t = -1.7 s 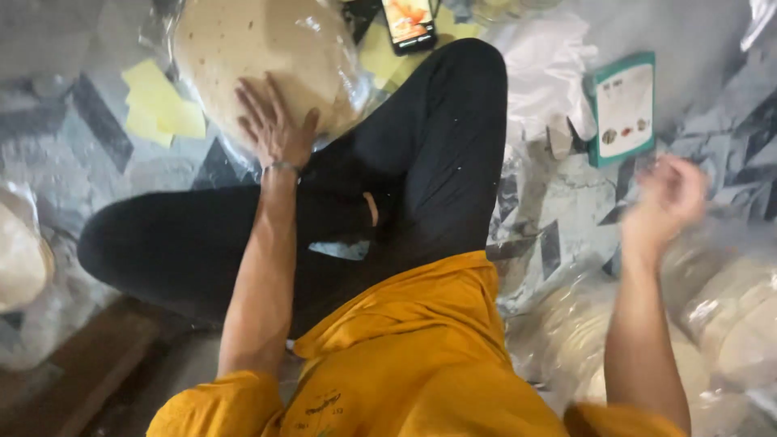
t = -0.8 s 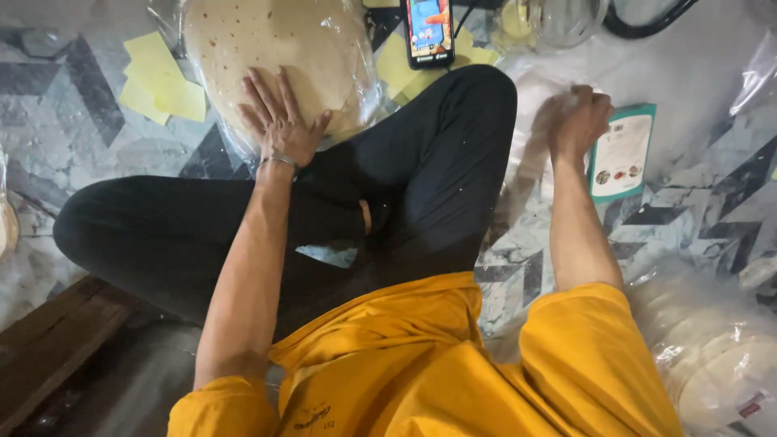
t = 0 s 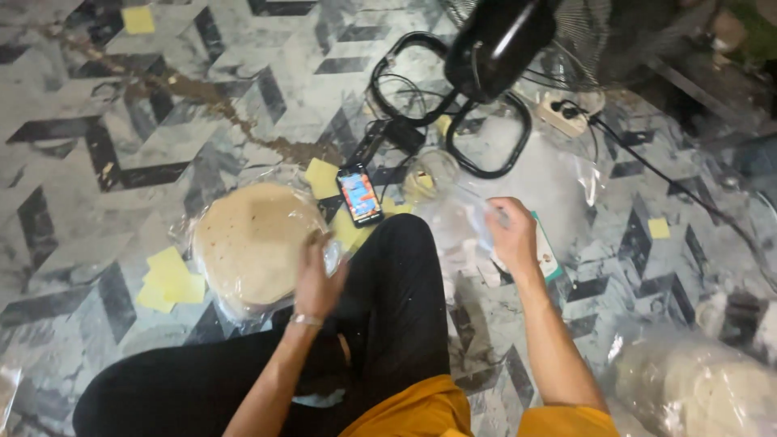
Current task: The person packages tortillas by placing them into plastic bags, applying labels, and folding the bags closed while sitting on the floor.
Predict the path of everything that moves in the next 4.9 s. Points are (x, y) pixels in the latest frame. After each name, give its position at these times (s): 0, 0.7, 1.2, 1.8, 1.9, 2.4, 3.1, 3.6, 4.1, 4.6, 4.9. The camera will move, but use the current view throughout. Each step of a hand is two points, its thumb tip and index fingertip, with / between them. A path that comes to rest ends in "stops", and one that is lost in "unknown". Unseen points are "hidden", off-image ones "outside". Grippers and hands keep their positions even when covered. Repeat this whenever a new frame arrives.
clear disposable plastic glove: (471, 221) (401, 242) (397, 263) (400, 266) (401, 261) (403, 271) (417, 253) (418, 266) (399, 282) (400, 284) (396, 288)
clear disposable plastic glove: hidden (410, 239) (395, 262) (397, 264) (399, 259) (406, 269) (424, 262) (414, 283) (384, 296) stops
left hand: (344, 259)/(326, 232) (367, 276)/(382, 260) (372, 299)/(380, 288) (380, 285)/(378, 289) (381, 287)/(381, 294) (419, 345)/(422, 333) (415, 301)/(424, 284) (428, 307)/(407, 260) (395, 302)/(377, 272) (407, 292)/(394, 280) (413, 293)/(401, 291)
right hand: (488, 215)/(489, 207) (436, 288)/(433, 277) (431, 287)/(427, 283) (427, 291)/(427, 280) (409, 319)/(405, 292) (433, 294)/(430, 293) (453, 255)/(449, 265) (457, 276)/(457, 276) (419, 326)/(428, 302) (425, 306)/(429, 302) (425, 307)/(430, 301)

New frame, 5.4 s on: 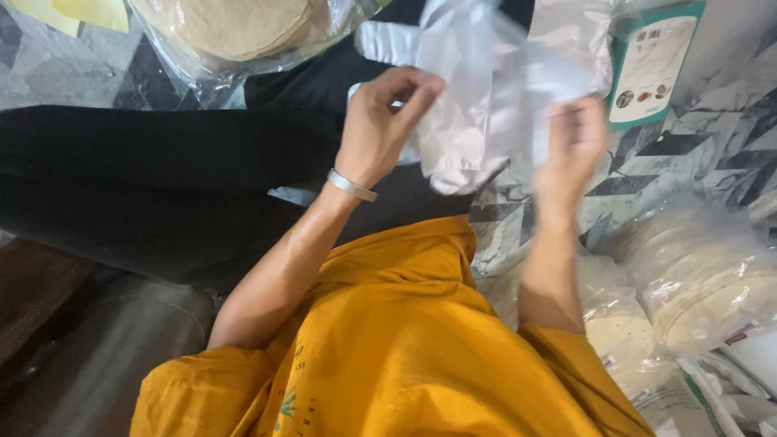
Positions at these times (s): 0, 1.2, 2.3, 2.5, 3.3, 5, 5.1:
clear disposable plastic glove: (449, 97) (456, 48) (456, 34) (463, 95) (364, 108) outside outside
clear disposable plastic glove: (540, 91) (574, 81) stops
left hand: (440, 91)/(434, 94) (454, 114)/(482, 85) (459, 111)/(487, 87) (462, 137)/(484, 127) (262, 37)/(263, 27) outside outside
right hand: (558, 106)/(560, 110) (513, 87)/(529, 58) (510, 91)/(530, 69) (499, 137)/(539, 93) (401, 120)/(413, 108) unknown

